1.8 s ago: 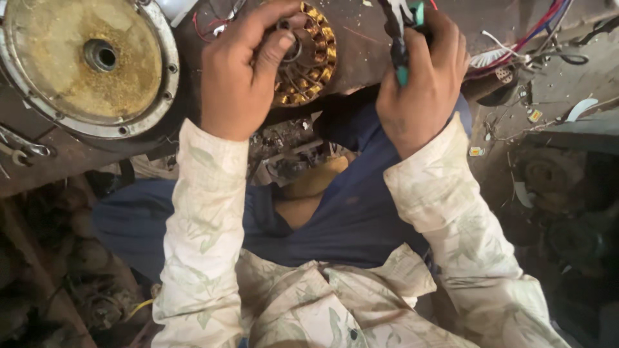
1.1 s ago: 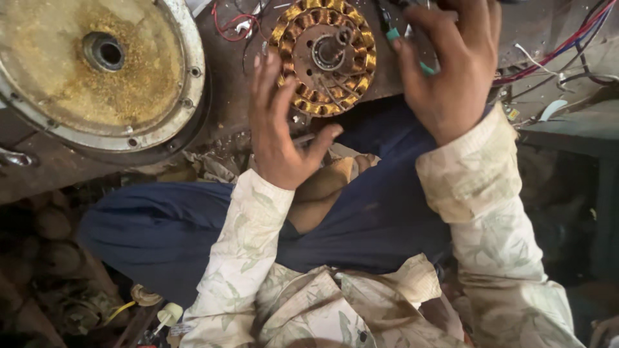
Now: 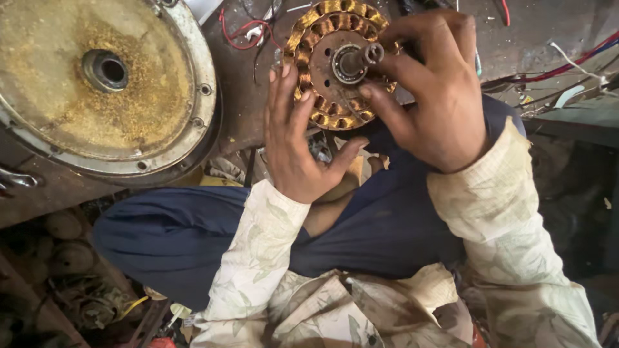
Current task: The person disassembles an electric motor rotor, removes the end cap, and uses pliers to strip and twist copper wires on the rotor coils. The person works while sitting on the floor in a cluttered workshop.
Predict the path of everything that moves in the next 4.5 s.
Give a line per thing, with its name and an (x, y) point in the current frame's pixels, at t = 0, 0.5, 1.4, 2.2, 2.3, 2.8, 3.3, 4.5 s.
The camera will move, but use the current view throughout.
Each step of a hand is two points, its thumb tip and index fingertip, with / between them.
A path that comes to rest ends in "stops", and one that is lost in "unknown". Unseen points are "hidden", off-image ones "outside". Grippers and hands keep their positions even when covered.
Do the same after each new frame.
left hand: (363, 140)/(306, 93) (363, 143)/(304, 97) (365, 140)/(308, 98) (396, 95)/(393, 77) (391, 92)/(395, 77) (392, 90)/(391, 81) (391, 88)/(389, 74) (389, 94)/(380, 94)
right hand: (378, 92)/(380, 72) (397, 76)/(402, 68) (407, 67)/(413, 70) (414, 74)/(422, 58) (414, 74)/(420, 60) (412, 66)/(426, 69) (406, 81)/(416, 64) (426, 76)/(427, 70)

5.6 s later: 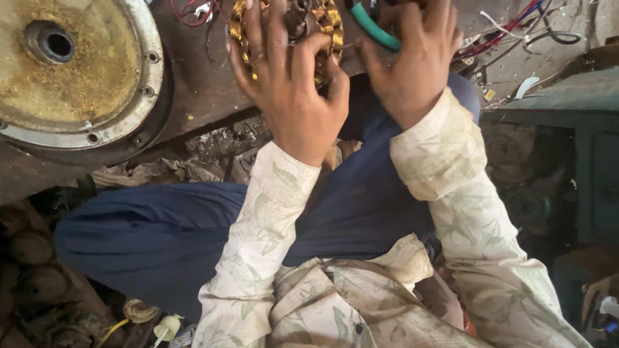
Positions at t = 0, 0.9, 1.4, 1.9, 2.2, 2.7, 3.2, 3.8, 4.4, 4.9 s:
motor rotor with copper coils: (286, 37) (285, 33) (284, 30) (281, 29) (281, 25) (282, 25) (283, 24) (283, 29) (288, 22) (289, 21)
green and black handled pliers: (375, 15) (457, 106) (358, 87) (356, 83) (356, 81) (356, 83) (358, 84) (384, 76) (381, 7) outside
left hand: (330, 59)/(326, 47) (338, 50)/(332, 48) (340, 50)/(335, 47) (336, 49)/(332, 49) (336, 50)/(331, 49) (335, 50)/(331, 50) (336, 51)/(329, 52) (339, 55)/(331, 54) (335, 51)/(334, 49) (333, 48)/(330, 44)
right hand: (369, 43)/(391, 19) (437, 111)/(423, 103) (353, 118)/(344, 122) (347, 113)/(345, 114) (347, 115)/(342, 108) (343, 115)/(347, 120) (342, 115)/(339, 101) (361, 102)/(358, 100) (382, 43)/(390, 4) (352, 52)/(355, 37)

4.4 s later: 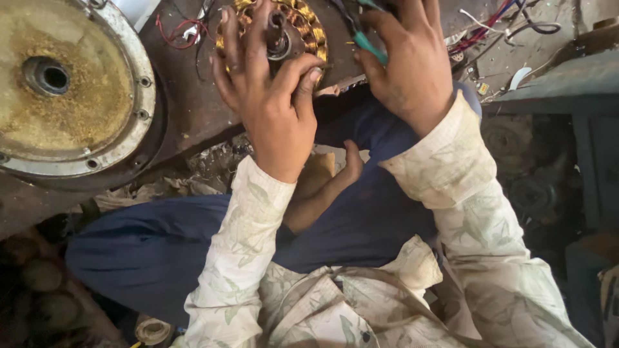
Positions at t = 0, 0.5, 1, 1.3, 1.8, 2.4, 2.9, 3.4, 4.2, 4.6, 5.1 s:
left hand: (319, 69)/(319, 67) (317, 66)/(315, 63) (317, 72)/(314, 70) (316, 73)/(312, 71) (317, 73)/(313, 71) (315, 75)/(313, 61) (311, 75)/(308, 60) (318, 74)/(315, 63) (320, 74)/(316, 64) (324, 76)/(317, 70) (321, 74)/(311, 74)
right hand: (365, 56)/(369, 20) (336, 68)/(337, 55) (338, 65)/(345, 51) (335, 71)/(340, 51) (346, 69)/(348, 43) (338, 58)/(335, 62) (336, 64)/(336, 56) (333, 62)/(328, 63) (331, 74)/(330, 68) (332, 71)/(334, 75) (328, 64)/(330, 75)

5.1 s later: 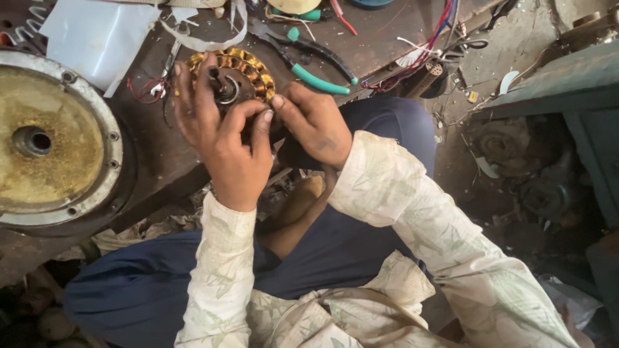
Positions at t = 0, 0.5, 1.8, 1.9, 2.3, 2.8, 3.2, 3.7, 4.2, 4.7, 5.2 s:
right hand: (276, 101)/(283, 109) (276, 113)/(276, 106) (284, 106)/(288, 102) (283, 105)/(286, 103) (282, 112)/(282, 105) (278, 118)/(281, 105) (276, 117)/(281, 105) (279, 110)/(276, 108) (281, 105)/(278, 107) (283, 104)/(282, 117) (281, 114)/(278, 113)

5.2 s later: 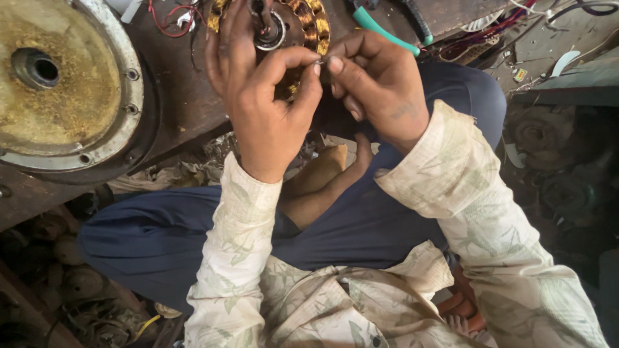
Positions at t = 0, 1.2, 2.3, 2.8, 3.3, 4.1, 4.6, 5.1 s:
left hand: (317, 70)/(307, 61) (317, 70)/(308, 55) (311, 81)/(312, 71) (317, 79)/(314, 71) (314, 76)/(311, 71) (319, 69)/(296, 86) (324, 82)/(312, 73) (312, 74)/(301, 79)
right hand: (336, 62)/(331, 61) (341, 48)/(332, 65) (344, 59)/(338, 65) (345, 67)/(334, 73) (339, 76)/(331, 77) (333, 96)/(329, 81) (339, 89)/(339, 75) (326, 90)/(333, 71)

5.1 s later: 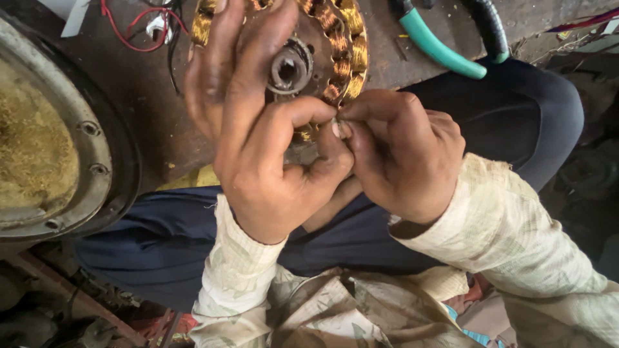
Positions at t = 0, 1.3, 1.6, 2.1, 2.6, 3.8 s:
left hand: (339, 116)/(322, 117) (337, 114)/(331, 89) (337, 111)/(329, 101) (337, 115)/(326, 107) (337, 119)/(327, 103) (325, 132)/(322, 107)
right hand: (352, 122)/(366, 104) (373, 88)/(364, 93) (375, 92)/(360, 95) (363, 109)/(366, 92) (360, 115)/(376, 96) (358, 123)/(376, 105)

